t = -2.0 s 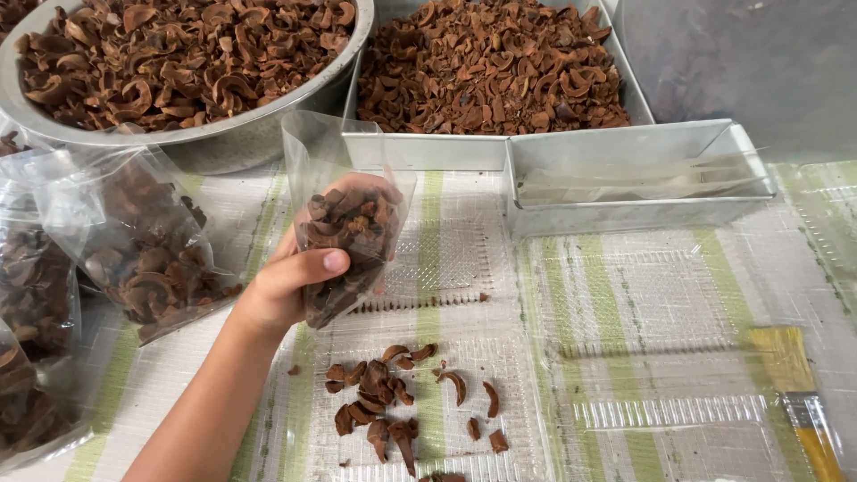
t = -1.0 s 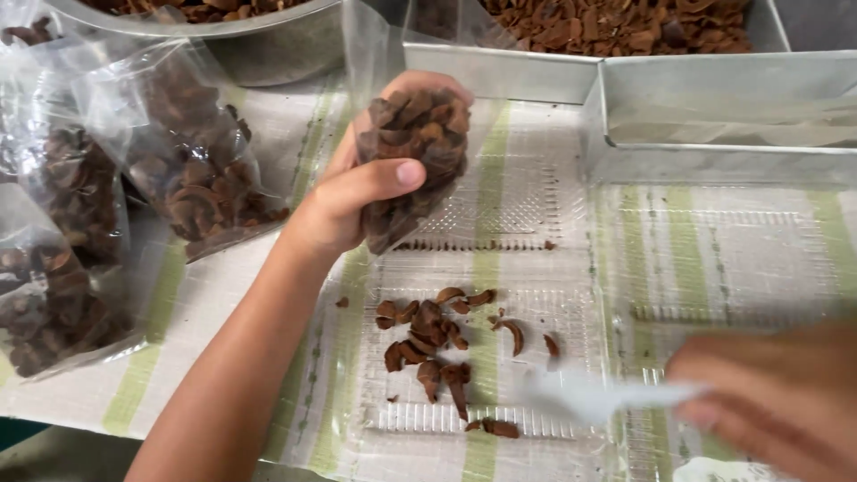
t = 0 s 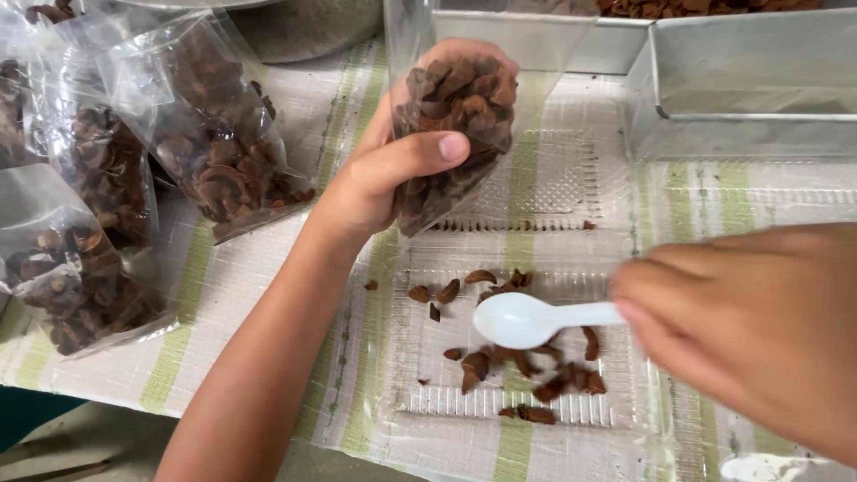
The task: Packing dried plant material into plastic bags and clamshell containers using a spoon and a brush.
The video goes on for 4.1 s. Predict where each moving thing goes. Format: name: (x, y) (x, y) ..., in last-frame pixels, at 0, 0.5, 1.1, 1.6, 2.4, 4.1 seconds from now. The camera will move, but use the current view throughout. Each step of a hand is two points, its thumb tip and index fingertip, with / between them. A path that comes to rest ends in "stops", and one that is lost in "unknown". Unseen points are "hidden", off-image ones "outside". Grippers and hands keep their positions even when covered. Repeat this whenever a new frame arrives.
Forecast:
clear plastic bag of dried brown pieces: (455, 114) (465, 117) (466, 114) (489, 132) (439, 78) (427, 74)
white plastic spoon: (556, 317) (608, 422) (575, 319) (695, 288) (564, 392) hidden
small heap of dried brown pieces: (516, 353) (530, 322) (517, 302) (505, 264) stops
left hand: (459, 148)/(506, 71) (469, 152)/(512, 76) (478, 159)/(512, 75) (494, 195)/(502, 64) (463, 129)/(452, 27) (478, 128)/(446, 26)
right hand: (628, 322)/(639, 334) (711, 463)/(633, 386) (732, 345)/(614, 290) (828, 308)/(741, 267) (651, 426)/(613, 371) unknown

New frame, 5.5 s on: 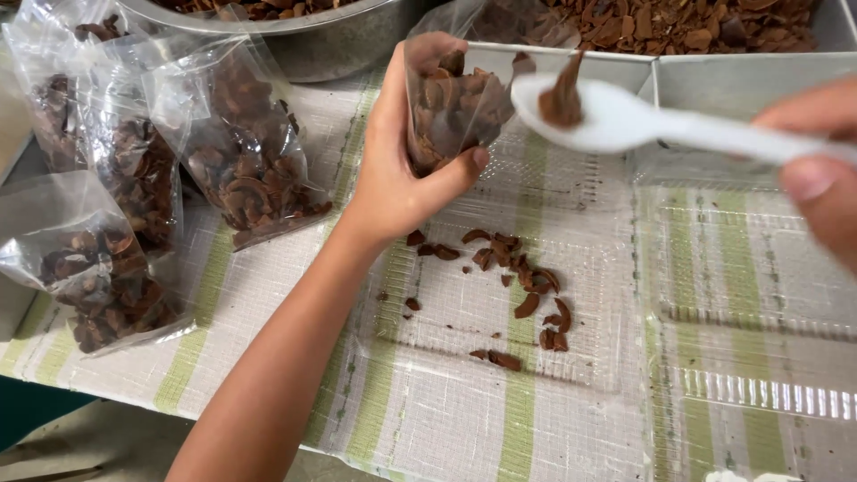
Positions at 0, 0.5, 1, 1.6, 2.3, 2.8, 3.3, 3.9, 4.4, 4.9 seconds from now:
clear plastic bag of dried brown pieces: (455, 102) (466, 122) (459, 92) (466, 97) (458, 96) (448, 90) (435, 62) (454, 78) stops
white plastic spoon: (656, 123) (639, 173) (620, 228) (570, 288) (469, 320) (659, 15) (594, 98) (442, 245) (472, 289) (516, 249)
small heap of dried brown pieces: (516, 281) (516, 281) (516, 281) (504, 298) (479, 296) (481, 290) (481, 290) (475, 292) (491, 303) (498, 309)
left hand: (483, 149)/(457, 51) (487, 168)/(474, 67) (482, 141)/(455, 44) (491, 146)/(466, 54) (481, 139)/(453, 48) (472, 142)/(449, 50) (473, 120)/(440, 35) (472, 125)/(441, 42) stops

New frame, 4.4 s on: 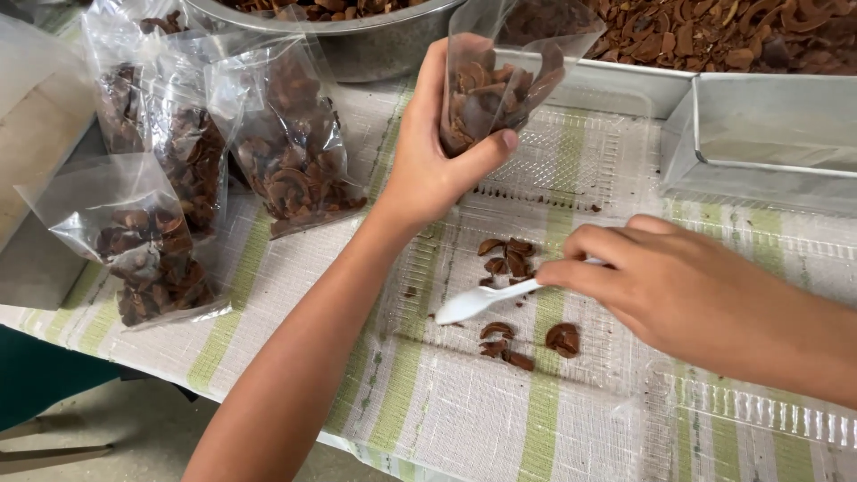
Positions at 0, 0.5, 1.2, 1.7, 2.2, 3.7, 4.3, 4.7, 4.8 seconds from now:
clear plastic bag of dried brown pieces: (498, 86) (500, 88) (498, 95) (501, 99) (498, 97) (516, 96) (517, 103) (513, 106) (512, 111)
white plastic spoon: (495, 295) (541, 257) (651, 284) (553, 332) (536, 329) (539, 282) (597, 299) (599, 316) (604, 321)
small heap of dried brown pieces: (516, 308) (522, 315) (533, 337) (519, 347) (508, 352) (533, 348) (572, 357) (570, 361) (566, 367)
left hand: (513, 133)/(489, 53) (518, 132)/(494, 51) (517, 134)/(495, 55) (517, 133)/(496, 58) (516, 131)/(494, 58) (540, 149)/(521, 55) (538, 145)/(518, 52) (537, 148)/(510, 60) (536, 147)/(511, 59)
right hand: (621, 297)/(548, 281) (664, 283)/(600, 253) (779, 327)/(705, 275) (662, 369)/(602, 325) (630, 338)/(577, 312) (672, 317)/(616, 273) (715, 290)/(659, 271) (712, 320)/(655, 294) (714, 325)/(659, 301)

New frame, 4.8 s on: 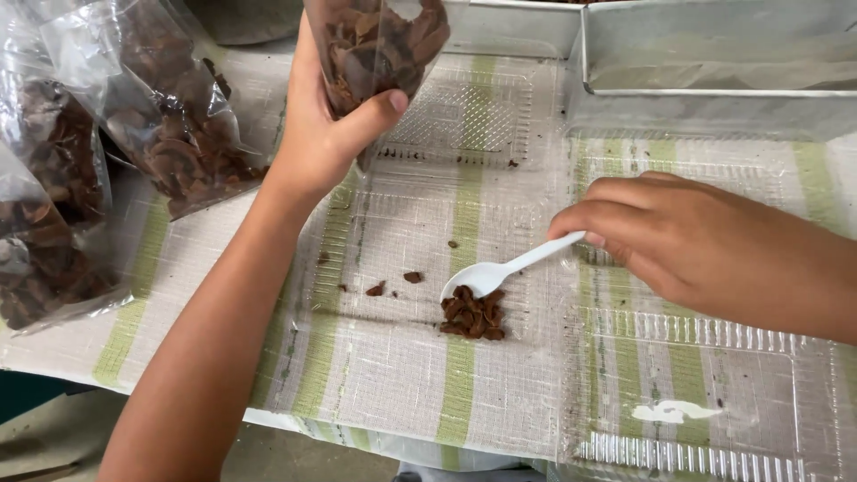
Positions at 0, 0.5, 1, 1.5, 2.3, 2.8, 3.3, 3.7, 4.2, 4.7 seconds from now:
clear plastic bag of dried brown pieces: (375, 54) (372, 46) (403, 73) (412, 81) (409, 69) (411, 72) (417, 72) (419, 75) (393, 81) (407, 68)
white plastic spoon: (510, 266) (495, 285) (550, 182) outside (493, 269) (519, 253) (522, 251) (518, 259) (544, 14) (534, 125)
small heap of dried brown pieces: (471, 315) (475, 323) (501, 320) (501, 320) (505, 313) (526, 307) (543, 305) (536, 308) (527, 305) (527, 305)
left hand: (405, 91)/outside (403, 90)/(376, 4) (422, 120)/(405, 10) (430, 129)/(415, 11) (427, 119)/(407, 19) (430, 122)/(415, 25) (434, 120)/(422, 21) (437, 124)/(424, 24) (430, 127)/(422, 17) (427, 119)/(410, 16)
right hand: (607, 257)/(557, 241) (582, 266)/(532, 253) (653, 146)/(610, 164) outside (555, 211)/(524, 222) (560, 179)/(541, 203) (516, 183)/(529, 204) (502, 189)/(545, 212) outside/(624, 13) unknown

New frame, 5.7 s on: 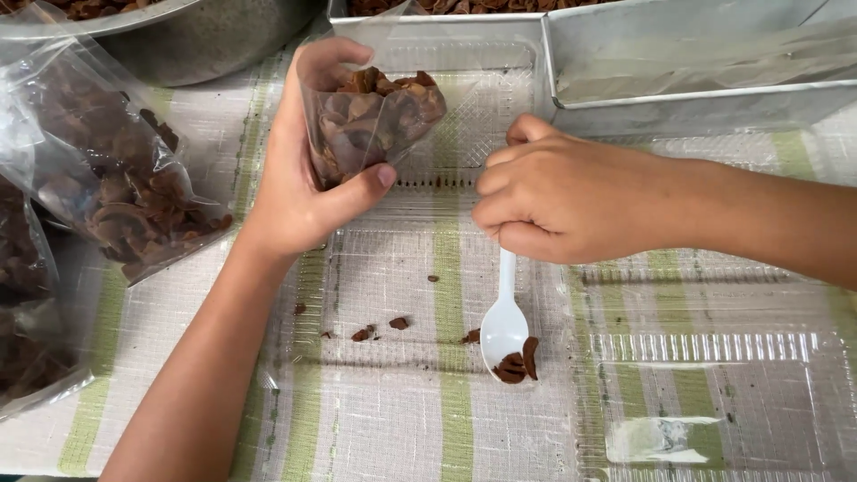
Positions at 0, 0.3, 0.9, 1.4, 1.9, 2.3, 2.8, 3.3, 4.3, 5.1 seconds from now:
clear plastic bag of dried brown pieces: (368, 118) (370, 119) (367, 121) (346, 98) (332, 85) (343, 89) (352, 90) (338, 82) (313, 79) (315, 78)
white plastic spoon: (506, 297) (501, 289) outside (589, 294) (490, 177) (493, 191) (459, 194) (425, 186) (471, 115) (489, 146)
small heap of dried brown pieces: (514, 363) (503, 361) (370, 319) stops
left hand: (388, 164)/(363, 63) (390, 165)/(364, 62) (383, 168)/(357, 53) (375, 147)/(336, 41) (362, 136)/(319, 35) (372, 137)/(326, 43) (377, 140)/(335, 47) (367, 134)/(323, 41) (343, 127)/(301, 36) (347, 128)/(305, 39)
right hand: (491, 226)/(534, 245) (489, 213)/(526, 238) outside (637, 169)/(593, 141) (586, 190)/(560, 165) (578, 218)/(563, 183) (543, 226)/(527, 198) (505, 215)/(488, 185) (536, 114)/(534, 110) (570, 116)/(557, 131)

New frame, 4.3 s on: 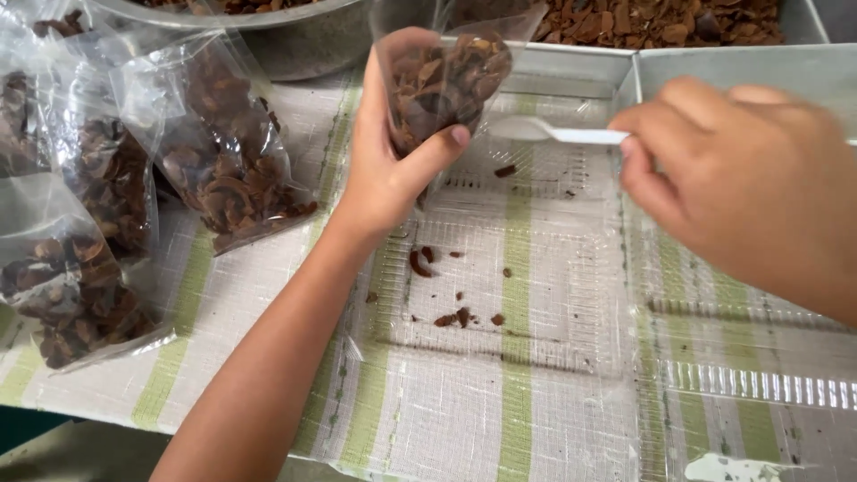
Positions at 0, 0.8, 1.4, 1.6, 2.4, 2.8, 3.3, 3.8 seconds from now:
clear plastic bag of dried brown pieces: (442, 84) (442, 84) (440, 88) (439, 91) (437, 95) (434, 105) (438, 96) (441, 78)
white plastic spoon: (558, 134) (573, 164) (520, 277) (594, 255) (463, 316) (445, 325) (441, 325) (437, 304)
small heap of dried brown pieces: (453, 309) (453, 309) (453, 309) (453, 309) (430, 308) (403, 322) (392, 331) (383, 310)
right hand: (625, 139)/(620, 135) (662, 144)/(642, 157) (620, 280)/(582, 256) (680, 277)/(654, 249) (546, 357)/(521, 324) (526, 361)/(505, 331) (517, 349)/(498, 321) (524, 322)/(510, 313)

